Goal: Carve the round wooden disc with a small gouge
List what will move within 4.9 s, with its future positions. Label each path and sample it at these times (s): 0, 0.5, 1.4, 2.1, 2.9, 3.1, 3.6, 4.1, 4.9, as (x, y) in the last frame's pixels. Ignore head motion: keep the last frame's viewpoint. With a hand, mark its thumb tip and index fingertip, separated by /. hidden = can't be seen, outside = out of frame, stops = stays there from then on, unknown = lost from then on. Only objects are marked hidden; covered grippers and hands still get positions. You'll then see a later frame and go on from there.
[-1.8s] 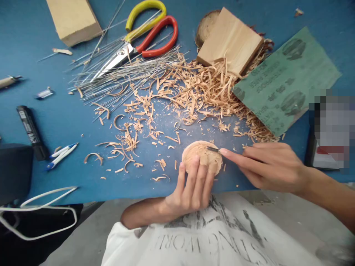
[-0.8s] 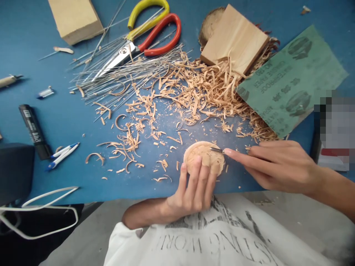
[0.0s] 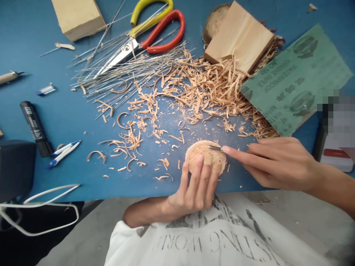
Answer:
small wooden-handled gouge: (219, 149) (236, 152) hidden hidden (264, 143) (239, 161) (229, 167) stops
left hand: (214, 181)/(217, 165) (213, 181)/(217, 165) (174, 127)/(234, 107) (157, 128)/(174, 81) (183, 171)/(188, 164) (202, 190)/(203, 178) (212, 183)/(217, 170) (211, 184)/(217, 169) (209, 183)/(216, 169)
right hand: (240, 155)/(227, 146) (254, 158)/(242, 149) (268, 154)/(267, 140) (269, 153)/(261, 138) (265, 155)/(267, 144) (253, 171)/(248, 167) (238, 185)/(233, 174) (234, 187)/(234, 174) (233, 185)/(234, 172)

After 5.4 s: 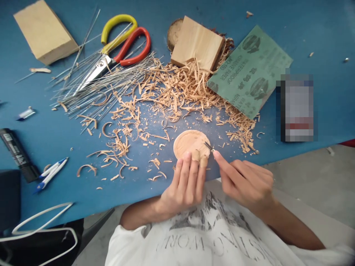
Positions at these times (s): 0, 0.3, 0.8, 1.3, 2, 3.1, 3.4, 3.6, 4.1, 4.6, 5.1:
round wooden disc: (192, 146) (192, 146) (193, 146) (192, 146) (193, 146) (194, 146) (193, 146) (193, 146) (194, 147) (196, 150) (199, 153)
small wooden-handled gouge: (211, 149) (213, 150) (211, 147) (207, 144) (204, 138) (216, 130) (210, 129) (210, 129) (228, 145) (237, 139) (234, 134)
left hand: (202, 174)/(204, 160) (203, 174)/(204, 159) (203, 175)/(204, 159) (204, 175)/(204, 159) (206, 174)/(205, 159) (205, 174)/(205, 158) (204, 174)/(205, 159) (206, 175)/(204, 159) (209, 159)/(180, 135) (186, 160)/(219, 132) (195, 159)/(189, 134)
right hand: (223, 166)/(215, 152) (223, 163)/(214, 150) (222, 159)/(211, 148) (221, 154)/(208, 147) (218, 145)/(207, 140) (216, 137)/(199, 139) (214, 133)/(198, 138) (209, 135)/(198, 138) (241, 150)/(233, 152) (240, 149)/(247, 149) (239, 146)/(241, 141)

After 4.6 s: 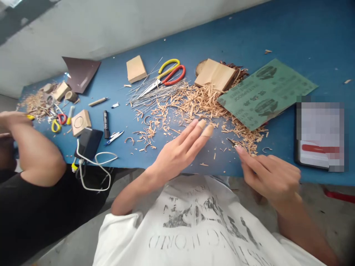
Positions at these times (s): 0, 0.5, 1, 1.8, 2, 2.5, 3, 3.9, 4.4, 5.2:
round wooden disc: (198, 144) (200, 145) (202, 145) (205, 149) (206, 150) (206, 150) (207, 150) (205, 149) (205, 145) (204, 149)
small wooden-handled gouge: (235, 144) (234, 140) (227, 149) (220, 148) (220, 148) (232, 153) (234, 147) (231, 141) (227, 145) (233, 161)
left hand: (186, 143)/(211, 128) (193, 145)/(187, 120) (213, 174)/(208, 154) (209, 175)/(211, 155) (209, 174)/(211, 156) (209, 174)/(211, 156) (211, 175)/(211, 157) (209, 171)/(211, 155) (208, 155)/(202, 129) (207, 168)/(212, 154)
right hand: (242, 156)/(237, 149) (241, 154)/(237, 145) (235, 164)/(228, 151) (228, 164)/(220, 150) (231, 161)/(220, 149) (231, 157)/(219, 146) (231, 153)/(218, 146) (231, 146)/(221, 145) (238, 156)/(228, 144) (233, 163)/(220, 152)

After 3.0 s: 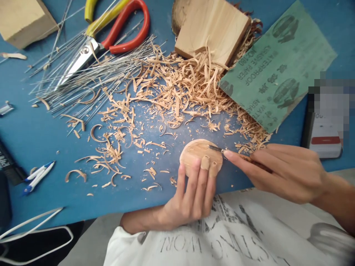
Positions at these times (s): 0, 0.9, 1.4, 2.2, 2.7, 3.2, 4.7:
round wooden disc: (201, 156) (200, 156) (209, 168) (198, 158) stops
small wooden-handled gouge: (245, 158) (240, 150) (232, 154) (243, 176) (246, 173) (242, 168) (228, 155)
left hand: (212, 188)/(211, 168) (209, 184)/(211, 166) (210, 172)/(207, 149) (207, 182)/(212, 166) (210, 184)/(211, 168) (210, 183)/(211, 169) (215, 178)/(206, 165)
right hand: (238, 164)/(222, 159) (240, 157)/(227, 157) (244, 162)/(238, 158) (240, 174)/(226, 167) (243, 172)/(225, 163) (242, 170)/(223, 161) (248, 164)/(231, 160)

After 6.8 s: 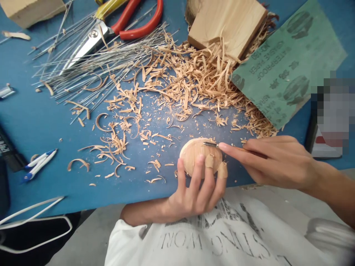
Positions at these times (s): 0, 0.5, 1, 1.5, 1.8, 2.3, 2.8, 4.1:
round wooden disc: (201, 154) (199, 153) (192, 155) (178, 158) (202, 155) (196, 152) (197, 152) (198, 145)
small wooden-handled gouge: (244, 150) (223, 145) (231, 139) (232, 144) (237, 134) (238, 135) (258, 172) (259, 181)
left hand: (217, 180)/(221, 168) (223, 182)/(208, 162) (205, 170)/(268, 186) unknown
right hand: (238, 152)/(218, 147) (242, 156)/(228, 150) (248, 154)/(233, 145) (246, 160)/(234, 147) (244, 150)/(237, 134) (251, 150)/(241, 135) (243, 162)/(243, 163) (242, 159)/(236, 158)

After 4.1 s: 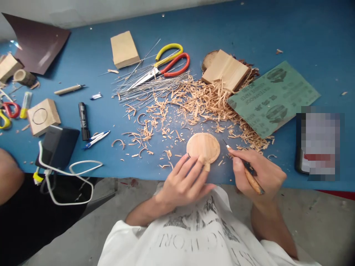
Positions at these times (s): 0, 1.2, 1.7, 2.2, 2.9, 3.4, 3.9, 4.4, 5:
small wooden-handled gouge: (246, 173) hidden hidden hidden (225, 176) (224, 177) (235, 161) (227, 137) (220, 142)
left hand: (216, 186)/(211, 168) (210, 188)/(212, 174) (210, 189)/(212, 175) (211, 189)/(212, 174) (209, 184)/(210, 172) (208, 183)/(210, 171) (210, 167)/(204, 143) (206, 156)/(205, 130) (181, 165)/(188, 159)

